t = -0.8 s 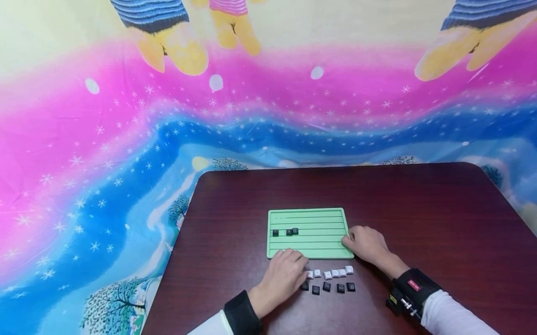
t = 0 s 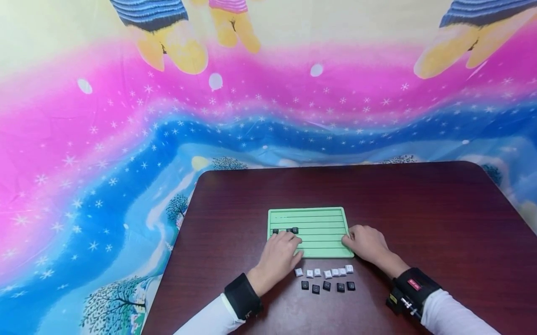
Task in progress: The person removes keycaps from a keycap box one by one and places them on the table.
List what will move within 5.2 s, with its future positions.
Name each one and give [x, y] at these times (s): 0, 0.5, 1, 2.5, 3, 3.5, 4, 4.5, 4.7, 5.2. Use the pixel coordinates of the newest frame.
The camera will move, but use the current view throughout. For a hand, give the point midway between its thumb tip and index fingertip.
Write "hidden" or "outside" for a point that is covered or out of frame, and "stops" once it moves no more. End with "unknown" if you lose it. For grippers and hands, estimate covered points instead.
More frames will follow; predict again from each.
left hand: [305, 248] [300, 236] [297, 229] [297, 231] [298, 232] [298, 231] [299, 231] [297, 232] [297, 232] [297, 236]

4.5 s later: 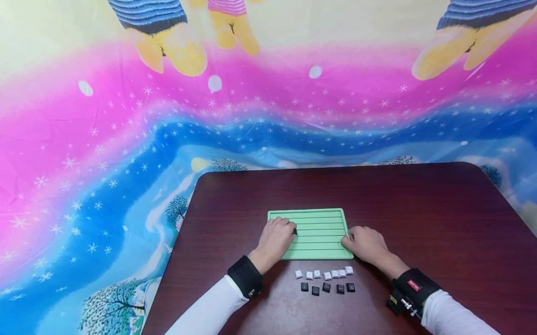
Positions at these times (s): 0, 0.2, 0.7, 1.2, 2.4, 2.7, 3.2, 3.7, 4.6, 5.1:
black keycap: [294, 231] [294, 232] [294, 236] [292, 239] [292, 254] [292, 258] [292, 267] [294, 275] [295, 285] [295, 286]
left hand: [296, 233] [297, 233] [297, 238] [296, 241] [296, 257] [296, 261] [296, 270] [297, 278] [298, 288] [298, 288]

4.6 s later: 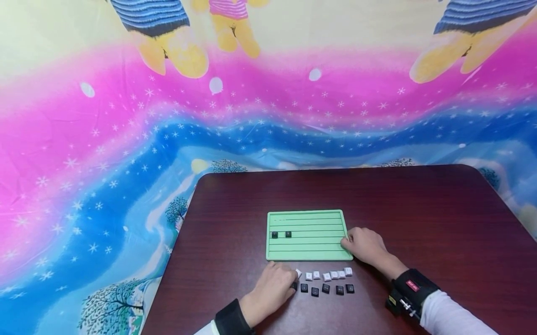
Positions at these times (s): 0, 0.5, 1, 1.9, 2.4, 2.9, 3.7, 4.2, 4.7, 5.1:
left hand: [297, 289] [298, 289] [298, 290] [300, 283] [298, 269] [295, 254] [290, 236] stops

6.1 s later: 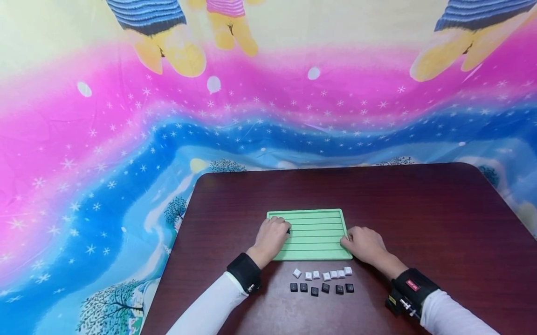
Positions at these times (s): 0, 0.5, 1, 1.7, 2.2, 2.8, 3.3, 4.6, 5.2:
black keycap: [289, 231] [288, 231] [287, 234] [285, 240] [284, 244] [284, 250] [282, 256] [283, 269] [282, 277]
left hand: [291, 234] [291, 233] [291, 234] [289, 240] [289, 246] [289, 252] [288, 259] [288, 272] [287, 280]

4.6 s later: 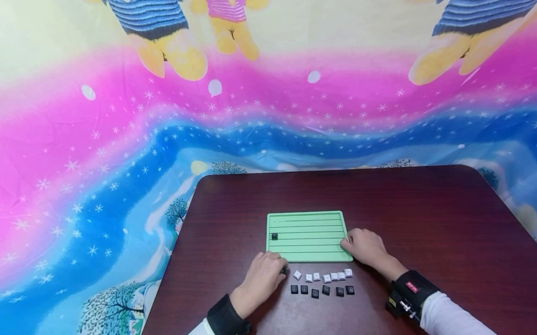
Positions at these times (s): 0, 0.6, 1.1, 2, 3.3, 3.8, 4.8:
black keycap: [284, 271] [282, 279] [282, 283] stops
left hand: [289, 274] [287, 282] [287, 286] [288, 287] [281, 244] [278, 239] [280, 237]

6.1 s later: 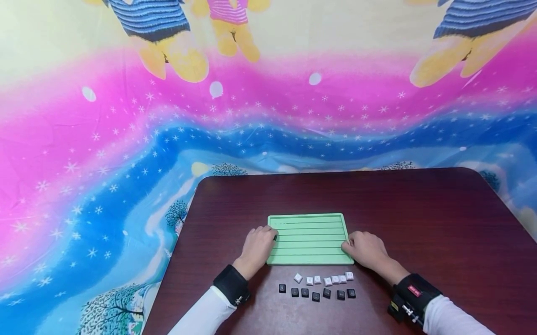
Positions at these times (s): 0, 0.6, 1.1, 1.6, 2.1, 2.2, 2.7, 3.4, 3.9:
black keycap: [275, 237] [275, 237] [274, 238] [273, 240] [273, 242] [272, 242] [271, 245] [269, 248] [270, 253]
left hand: [278, 239] [278, 239] [278, 239] [278, 240] [278, 242] [277, 243] [276, 246] [274, 250] [275, 255]

